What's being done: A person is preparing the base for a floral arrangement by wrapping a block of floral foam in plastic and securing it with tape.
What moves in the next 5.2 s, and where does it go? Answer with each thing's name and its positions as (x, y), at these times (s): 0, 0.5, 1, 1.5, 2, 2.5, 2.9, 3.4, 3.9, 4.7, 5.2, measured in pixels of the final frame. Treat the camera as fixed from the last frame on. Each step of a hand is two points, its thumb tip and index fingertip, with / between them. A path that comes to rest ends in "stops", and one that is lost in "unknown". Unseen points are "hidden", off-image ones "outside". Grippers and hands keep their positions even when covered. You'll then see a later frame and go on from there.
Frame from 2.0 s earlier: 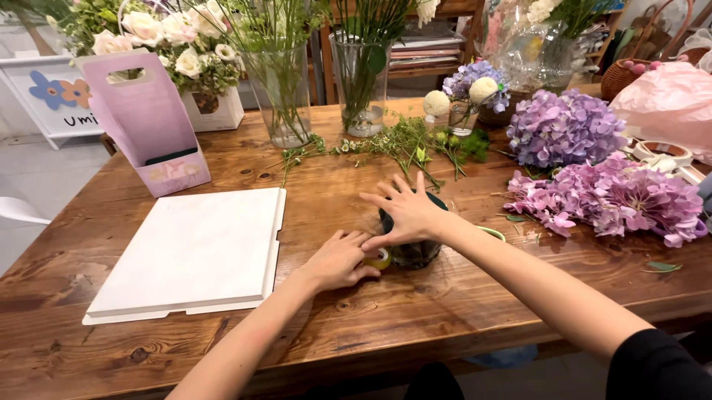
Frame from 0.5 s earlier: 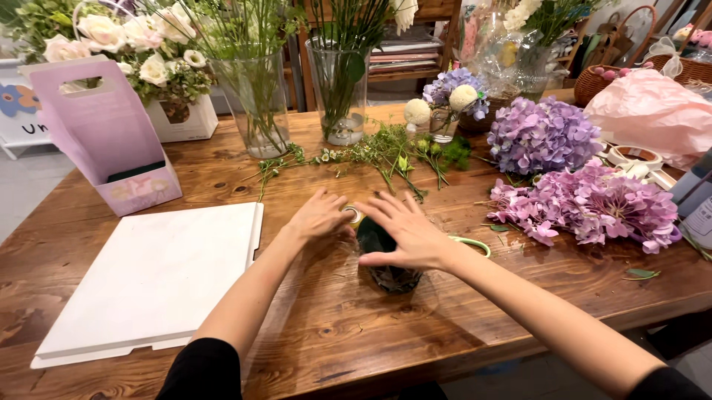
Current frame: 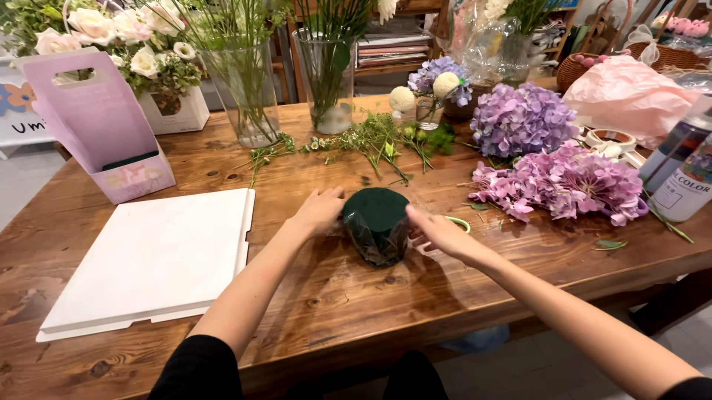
dark green floral foam block in clear plastic: (376, 226) (368, 218) (362, 223) (362, 223) (365, 227) (386, 214) (385, 216) (385, 213) (380, 217) stops
small yellowish tape roll: (341, 214) (342, 233) (343, 255) (305, 241) (331, 209) (348, 244) (350, 241) (348, 241) (331, 223) (338, 204) (362, 249)
left hand: (336, 226)/(345, 212) (357, 268)/(343, 255) (358, 274)/(339, 262) (316, 259)/(300, 250) (338, 227)/(331, 216) (353, 262)/(342, 245) (356, 262)/(351, 246) (348, 254)/(342, 247) (338, 239)/(329, 228) (342, 219)/(338, 204) (364, 262)/(363, 242)
right hand: (402, 212)/(407, 228) (359, 162)/(374, 186) (318, 239)/(338, 170) (341, 237)/(338, 197) (345, 244)/(341, 200) (408, 239)/(374, 198) (354, 264)/(328, 193) (353, 223)/(351, 210) (356, 227)/(353, 219) (387, 173)/(395, 158) (381, 151)/(390, 164)

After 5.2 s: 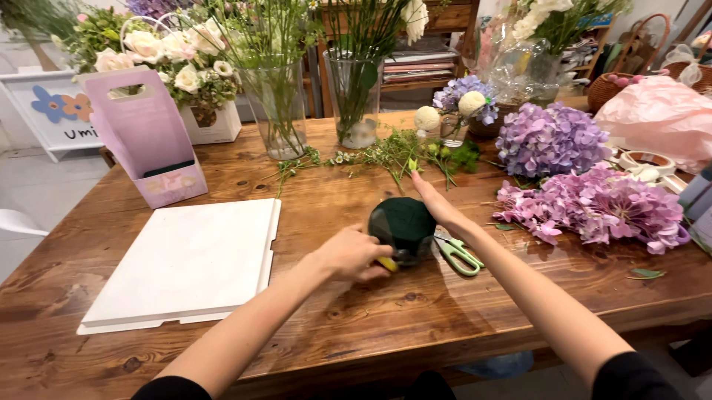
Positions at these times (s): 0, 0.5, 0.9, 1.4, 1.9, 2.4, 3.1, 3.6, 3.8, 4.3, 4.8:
dark green floral foam block in clear plastic: (402, 230) (395, 232) (394, 232) (393, 234) (397, 240) (398, 252) (404, 253) (406, 252) (406, 248) (408, 247) (395, 223)
small yellowish tape roll: (385, 262) (376, 268) (343, 248) (357, 220) (349, 256) (373, 274) (352, 252) (369, 231) (365, 232) (363, 241) (369, 249)
left hand: (387, 275)/(386, 256) (383, 285)/(378, 268) (346, 261)/(336, 253) (363, 237)/(358, 221) (365, 276)/(351, 262) (393, 287)/(373, 272) (359, 266)/(346, 255) (374, 254)/(368, 234) (372, 252)/(365, 236) (363, 256)/(358, 241) (376, 265)/(366, 248)
right hand: (407, 167)/(415, 179) (367, 234)/(383, 196) (372, 235)/(384, 200) (374, 235)/(386, 199) (389, 253)/(366, 211) (360, 270)/(362, 200) (380, 254)/(377, 221) (380, 256)/(378, 219) (390, 229)/(396, 190) (431, 238)/(436, 277) (446, 208)/(436, 212)

